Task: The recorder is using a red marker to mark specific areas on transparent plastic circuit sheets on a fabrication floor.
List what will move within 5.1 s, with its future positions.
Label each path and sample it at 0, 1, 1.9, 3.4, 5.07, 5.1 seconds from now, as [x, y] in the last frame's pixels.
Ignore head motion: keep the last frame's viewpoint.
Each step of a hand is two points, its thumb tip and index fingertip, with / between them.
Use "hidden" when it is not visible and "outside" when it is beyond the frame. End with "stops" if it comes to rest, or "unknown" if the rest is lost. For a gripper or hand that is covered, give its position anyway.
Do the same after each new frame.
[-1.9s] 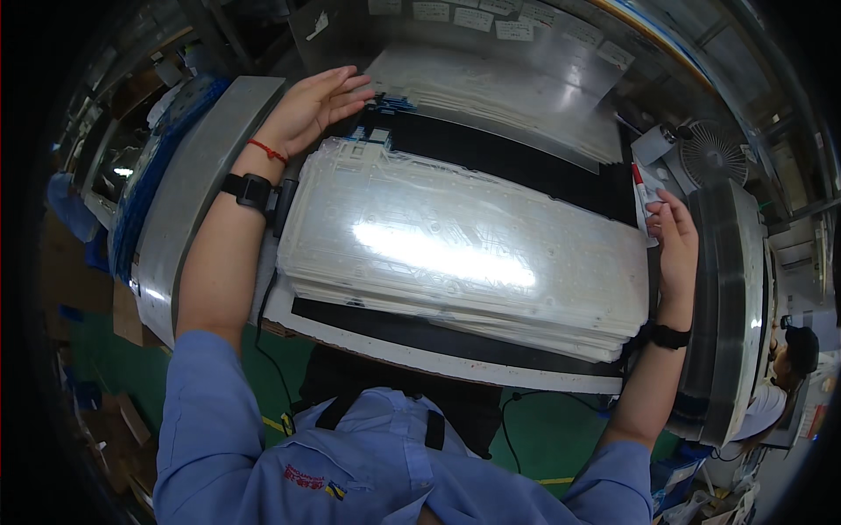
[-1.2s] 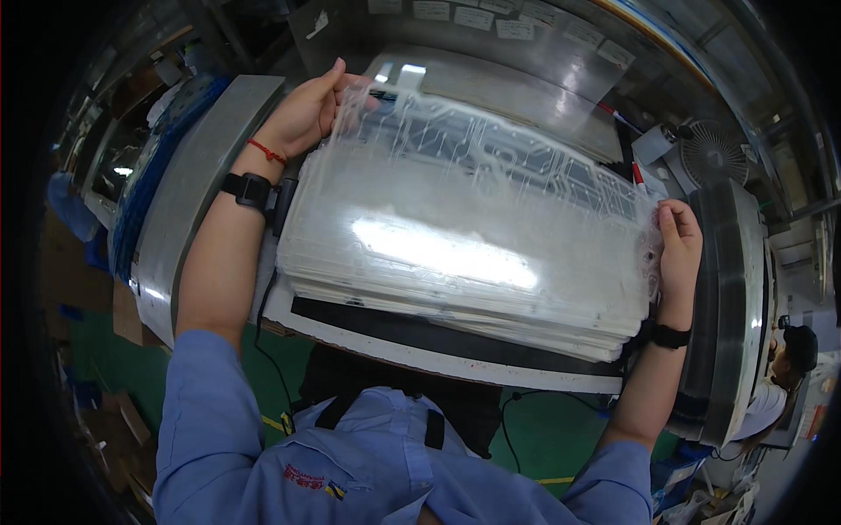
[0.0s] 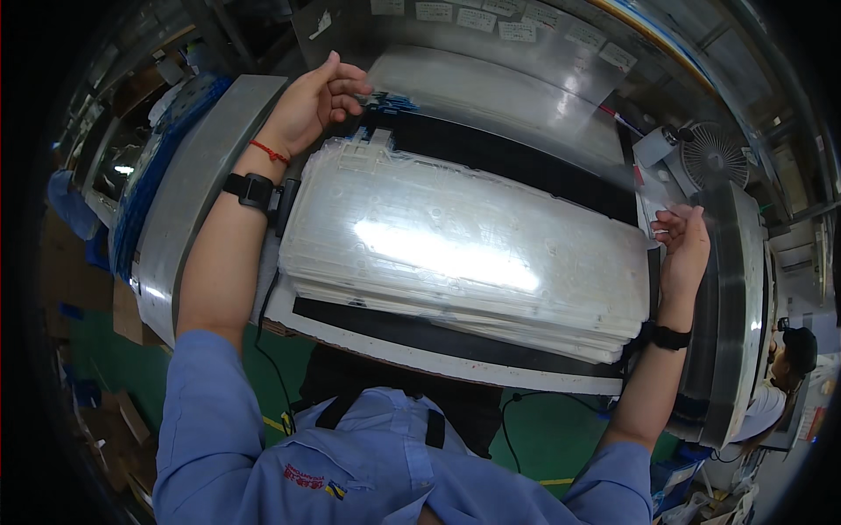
transparent circuit sheet: [519, 131] [500, 100] [500, 100] hidden hidden hidden
transparent circuit sheet: [470, 236] [470, 236] [486, 224] [517, 143] [499, 99] [499, 99]
right hand: [687, 206]/[675, 203] [653, 212]/[647, 201] [653, 218]/[644, 218] [682, 211]/[678, 201] [643, 224]/[640, 216] [644, 224]/[641, 216]

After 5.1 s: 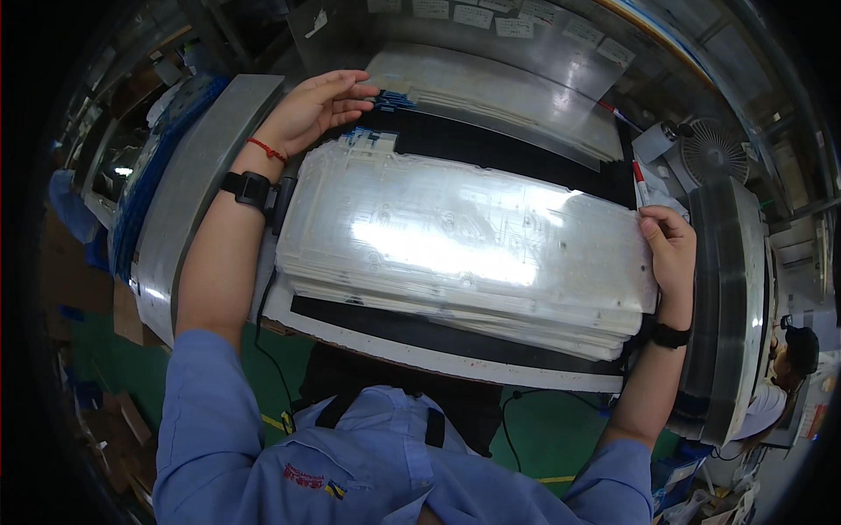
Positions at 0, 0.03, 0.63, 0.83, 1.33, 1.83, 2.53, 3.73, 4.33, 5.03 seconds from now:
transparent circuit sheet: [473, 230] [473, 230] [473, 230] [487, 210] [504, 159] [509, 138] [519, 141] [499, 95] [499, 95] hidden
transparent circuit sheet: hidden hidden hidden hidden hidden [467, 236] [467, 236] [488, 211] [494, 208] [506, 165]
left hand: [351, 74]/[367, 76] [352, 74]/[368, 77] [354, 76]/[372, 82] [352, 71]/[376, 83] [360, 84]/[370, 87] [343, 66]/[359, 73] [359, 82]/[367, 81] [352, 73]/[370, 78] [351, 73]/[371, 78] [365, 86]/[379, 94]
right hand: [642, 220]/[640, 213] [643, 220]/[641, 212] [635, 226]/[637, 217] [647, 218]/[651, 206] [670, 204]/[664, 195] [675, 204]/[664, 203] [670, 206]/[681, 182] [650, 218]/[650, 206] [653, 214]/[649, 207] [669, 206]/[664, 199]

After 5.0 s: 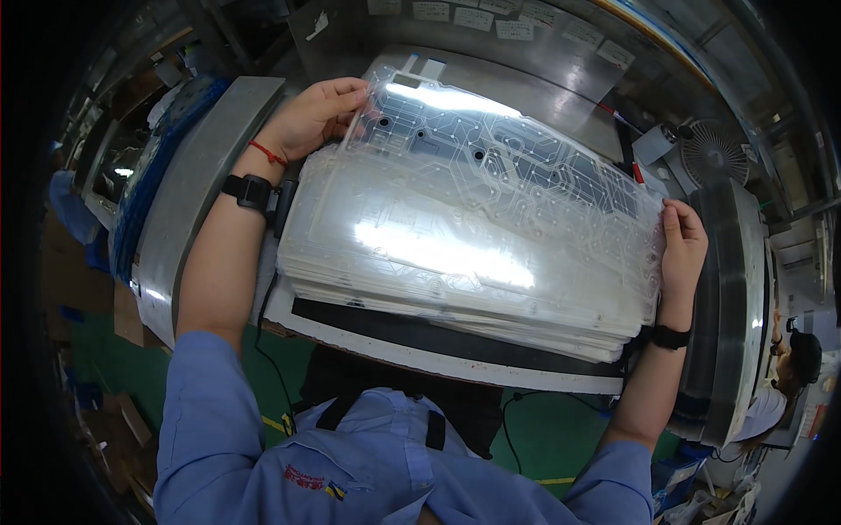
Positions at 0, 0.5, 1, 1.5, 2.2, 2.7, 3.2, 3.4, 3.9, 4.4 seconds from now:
transparent circuit sheet: [506, 168] [509, 140] [518, 151] [521, 145] [506, 94] [506, 94] [506, 94] [506, 94] hidden hidden
transparent circuit sheet: hidden [469, 237] [469, 237] [469, 237] [476, 226] [490, 183] [490, 186] [494, 183] [498, 157] [526, 113]
left hand: [365, 89]/[379, 96] [352, 74]/[363, 79] [343, 68]/[360, 69] [361, 88]/[372, 90] [348, 75]/[367, 77] [362, 90]/[375, 81] [364, 95]/[378, 73] [361, 90]/[375, 70] [363, 88]/[373, 92] [329, 65]/[349, 73]
right hand: [669, 208]/[663, 200] [675, 207]/[664, 203] [685, 208]/[678, 198] [678, 208]/[681, 189] [644, 221]/[641, 218] [648, 217]/[647, 205] [649, 221]/[647, 210] [652, 220]/[650, 209] [665, 210]/[662, 197] [683, 209]/[672, 206]

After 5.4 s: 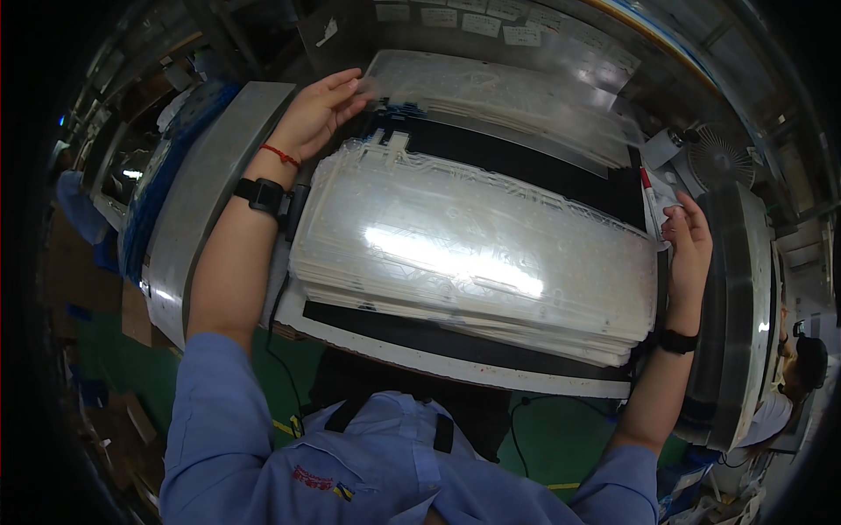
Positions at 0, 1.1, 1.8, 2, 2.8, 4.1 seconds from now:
transparent circuit sheet: [480, 240] [512, 155] [522, 156] [528, 147] [509, 104] hidden
transparent circuit sheet: hidden hidden [479, 243] [479, 243] [479, 243] [524, 148]
left hand: [352, 78]/[361, 75] [366, 87]/[377, 88] [357, 74]/[371, 78] [370, 89]/[378, 89] [353, 78]/[365, 77] [363, 84]/[376, 91]
right hand: [677, 211]/[675, 193] [681, 209]/[670, 206] [688, 211]/[683, 202] [678, 214]/[687, 189] [649, 221]/[641, 216] [683, 211]/[672, 210]

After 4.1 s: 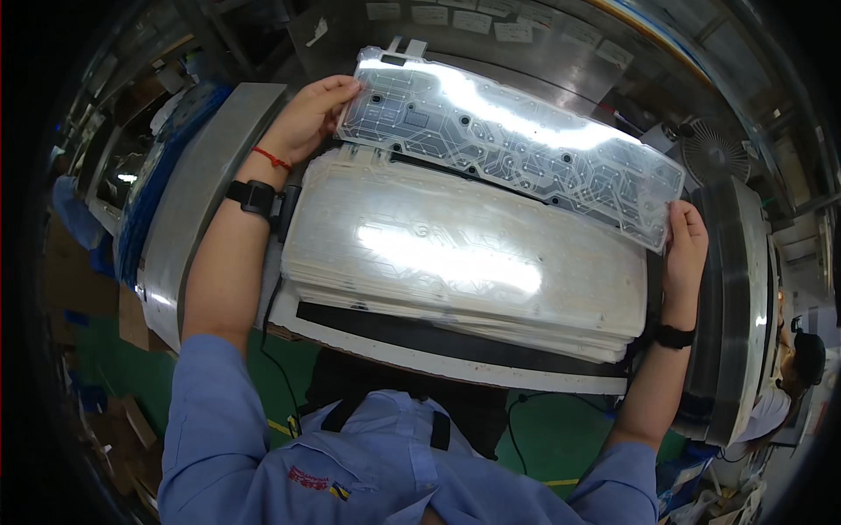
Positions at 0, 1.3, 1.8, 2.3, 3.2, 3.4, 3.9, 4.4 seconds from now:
transparent circuit sheet: [515, 144] [517, 141] [514, 153] [507, 151] [518, 146] [522, 145] [519, 141] [499, 101]
left hand: [354, 83]/[366, 90] [356, 86]/[365, 87] [359, 96]/[369, 95] [359, 97]/[369, 96] [359, 92]/[368, 92] [360, 93]/[370, 91] [357, 91]/[365, 90] [339, 76]/[350, 75]
right hand: [677, 206]/[667, 205] [675, 206]/[684, 182] [632, 239]/[630, 211] [621, 252]/[614, 231] [637, 219]/[668, 182] [640, 216]/[670, 180] [682, 207]/[689, 191] [636, 227]/[636, 211]

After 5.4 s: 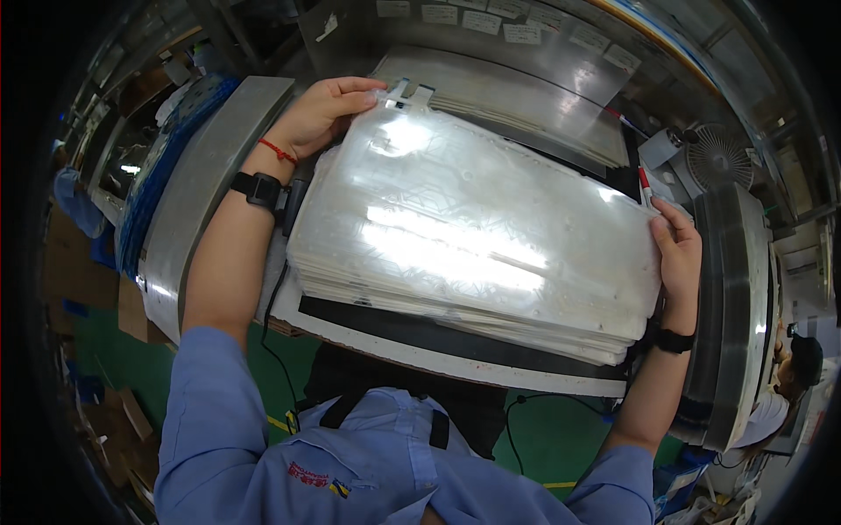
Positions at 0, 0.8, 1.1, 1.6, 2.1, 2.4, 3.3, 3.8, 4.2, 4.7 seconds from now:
transparent circuit sheet: [497, 203] [505, 180] [511, 169] [515, 148] [520, 137] [536, 117] [518, 150] [517, 150] [524, 133] [506, 102]
left hand: [374, 96]/[387, 90] [366, 72]/[383, 78] [374, 96]/[387, 98] [368, 81]/[379, 81] [362, 77]/[377, 78] [356, 75]/[369, 67] [356, 71]/[384, 82] [363, 78]/[387, 88] [362, 81]/[376, 85] [353, 75]/[367, 75]
right hand: [653, 220]/[651, 206] [660, 217]/[659, 206] [668, 213]/[665, 205] [676, 212]/[667, 205] [676, 211]/[668, 210] [690, 211]/[681, 209] [670, 218]/[678, 195] [671, 218]/[678, 195] [684, 213]/[683, 192] [636, 231]/[633, 224]

